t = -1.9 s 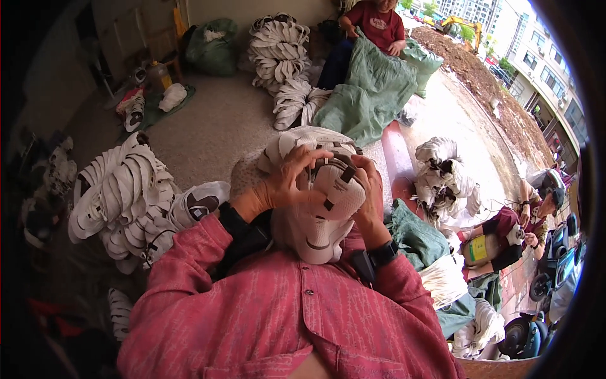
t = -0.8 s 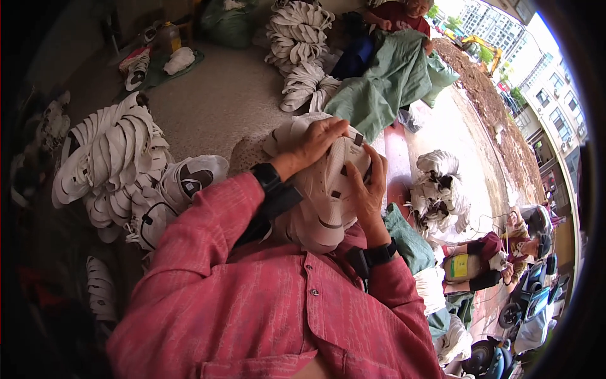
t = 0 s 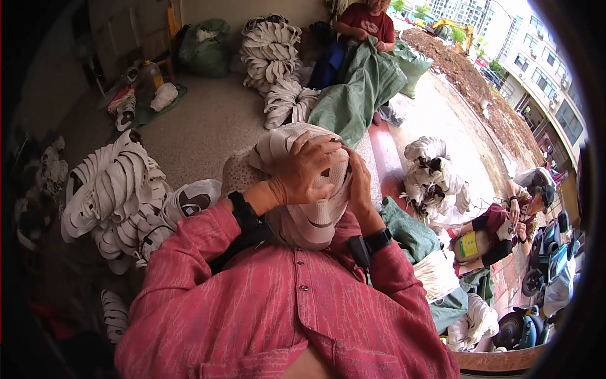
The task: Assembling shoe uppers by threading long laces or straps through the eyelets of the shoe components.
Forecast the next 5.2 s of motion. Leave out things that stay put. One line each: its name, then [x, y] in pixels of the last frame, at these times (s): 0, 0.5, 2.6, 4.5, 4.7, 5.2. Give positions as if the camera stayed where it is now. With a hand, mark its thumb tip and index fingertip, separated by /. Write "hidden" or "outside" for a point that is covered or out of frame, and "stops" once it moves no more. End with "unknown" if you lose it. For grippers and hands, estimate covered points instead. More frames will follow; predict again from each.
white shoe upper with brown trim: [312, 204] [318, 205] [319, 201] [321, 198] [320, 199] [314, 186]
bundle of white laces: [437, 275] [437, 275] [437, 275] [427, 267] stops
left hand: [330, 181]/[339, 155] [336, 186]/[343, 163] [315, 173]/[324, 152] [313, 170]/[322, 148] [311, 170]/[319, 148] [346, 210]/[354, 202]
right hand: [355, 155]/[344, 146] [353, 161]/[341, 153] [421, 306]/[421, 306] [406, 285]/[408, 284] [399, 254]/[400, 253] [398, 272]/[405, 266]

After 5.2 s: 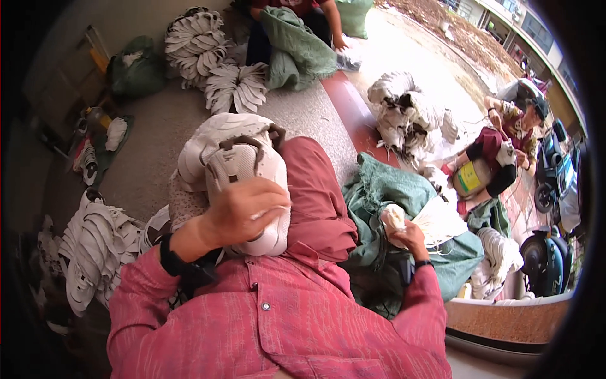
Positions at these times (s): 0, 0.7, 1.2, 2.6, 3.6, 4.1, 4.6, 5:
white shoe upper with brown trim: [248, 185] [248, 185] [248, 185] [248, 185] [248, 185] [248, 185] [251, 198] [253, 199]
bundle of white laces: [426, 224] [357, 217] [333, 230] [414, 263] stops
single white shoelace: hidden hidden hidden [253, 227] [215, 247] [216, 262] [254, 252] [255, 252]
left hand: [280, 207]/[285, 196] [333, 214]/[342, 188] [323, 205]/[326, 200] [231, 232]/[243, 225] [98, 243]/[100, 242] [176, 195]/[184, 185] [249, 206]/[246, 197] [250, 206]/[247, 198]
right hand: [393, 235]/[400, 225] [340, 238]/[349, 208] [322, 248]/[326, 217] [257, 249]/[248, 238] [369, 187]/[335, 209] [356, 154]/[351, 148] [275, 207]/[270, 202] [271, 201]/[268, 197]

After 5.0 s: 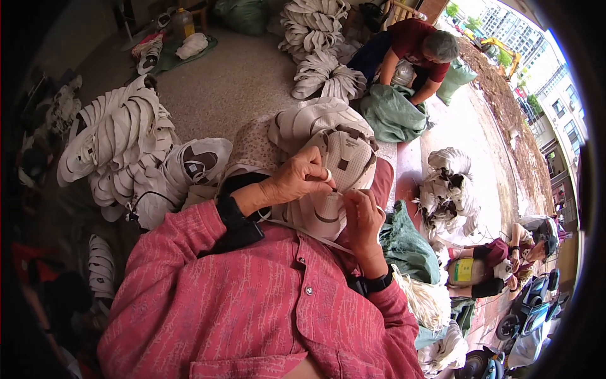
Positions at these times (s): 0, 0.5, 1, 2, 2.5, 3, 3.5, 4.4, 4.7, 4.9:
single white shoelace: [308, 233] [308, 234] [308, 233] [277, 173] [284, 171] [310, 183] [306, 185] [341, 197] stops
left hand: [329, 193]/[331, 185] [329, 193]/[332, 184] [327, 190]/[329, 182] [173, 149]/[169, 146] [198, 132]/[204, 130] [159, 132]/[158, 142] [100, 162]/[99, 152] [347, 183]/[348, 179] [350, 183]/[349, 182] [353, 184]/[352, 183]
right hand: [349, 199]/[350, 195] [347, 200]/[350, 195] [341, 196]/[344, 190] [372, 223]/[377, 218] [462, 269]/[470, 260] [497, 287]/[499, 277] [471, 285]/[468, 277] [351, 200]/[351, 201] stops

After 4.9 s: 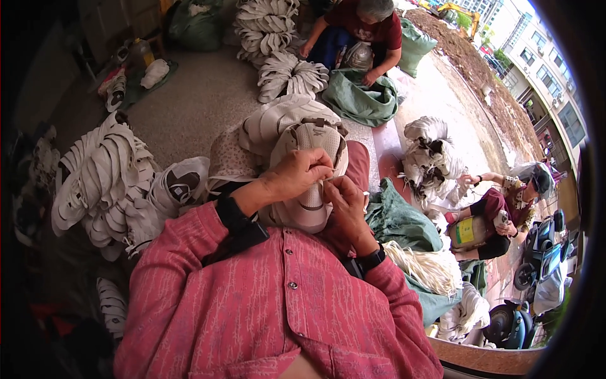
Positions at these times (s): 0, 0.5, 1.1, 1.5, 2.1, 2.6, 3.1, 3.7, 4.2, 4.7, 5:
white shoe upper with brown trim: [307, 188] [307, 180] [308, 179] [310, 178] [302, 188] [302, 192] [308, 189] [310, 187] [307, 180] [312, 189] [320, 193]
single white shoelace: [322, 184] [303, 178] [293, 181] [313, 183] [285, 186] [290, 186] [318, 189] [318, 191] [284, 185] stops
left hand: [328, 171]/[327, 170] [299, 175]/[301, 171] [294, 176]/[289, 173] [298, 176]/[296, 170] [290, 180]/[293, 167] [302, 181]/[296, 168] [326, 178]/[330, 175] [327, 177]/[331, 176] [311, 120]/[314, 122] [324, 151]/[327, 126] [336, 152]/[337, 130]
right hand: [326, 187]/[327, 189] [330, 188]/[328, 170] [330, 185]/[326, 174] [327, 185]/[327, 174] [315, 171]/[306, 165] [315, 169]/[311, 168] [337, 189]/[338, 169] [338, 188]/[340, 178] [329, 169]/[336, 143] [338, 137]/[335, 138] [351, 137]/[345, 139]

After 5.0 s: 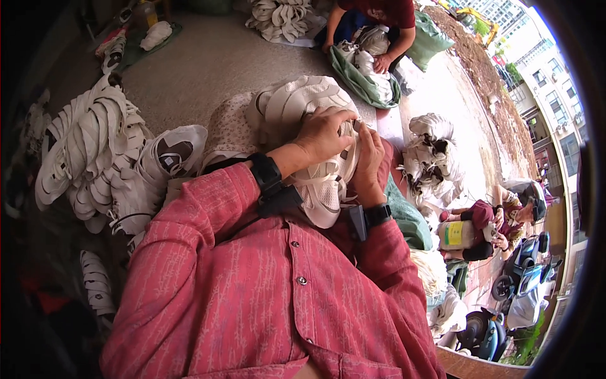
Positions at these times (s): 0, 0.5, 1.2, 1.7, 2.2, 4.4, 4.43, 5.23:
white shoe upper with brown trim: [324, 178] [317, 179] [316, 167] [314, 171] [316, 164] [321, 171] stops
single white shoelace: [320, 180] [320, 180] [320, 180] [323, 165] [359, 150] [468, 107] [475, 116] [369, 162]
left hand: [350, 139]/[354, 116] [337, 159]/[341, 115] [313, 149]/[319, 124] [317, 149]/[318, 147] [339, 133]/[344, 134] [362, 151]/[356, 147] [358, 146]/[351, 142] [355, 130]/[354, 139]
right hand: [367, 125]/[360, 126] [372, 131]/[352, 128] [360, 125]/[353, 124] [366, 127]/[357, 127] [362, 140]/[360, 130] unknown

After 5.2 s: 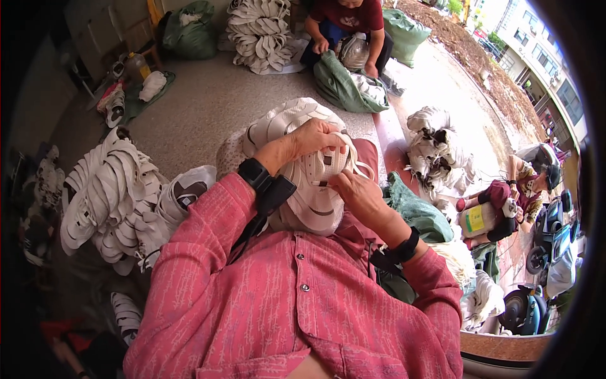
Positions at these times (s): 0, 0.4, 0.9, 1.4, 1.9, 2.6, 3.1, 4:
right hand: [338, 190]/[336, 184] [336, 189]/[335, 184] [343, 195]/[344, 192] [342, 200]/[340, 193] [336, 198]/[342, 195] [340, 199]/[340, 195] [341, 190]/[339, 185] [342, 190]/[347, 191]

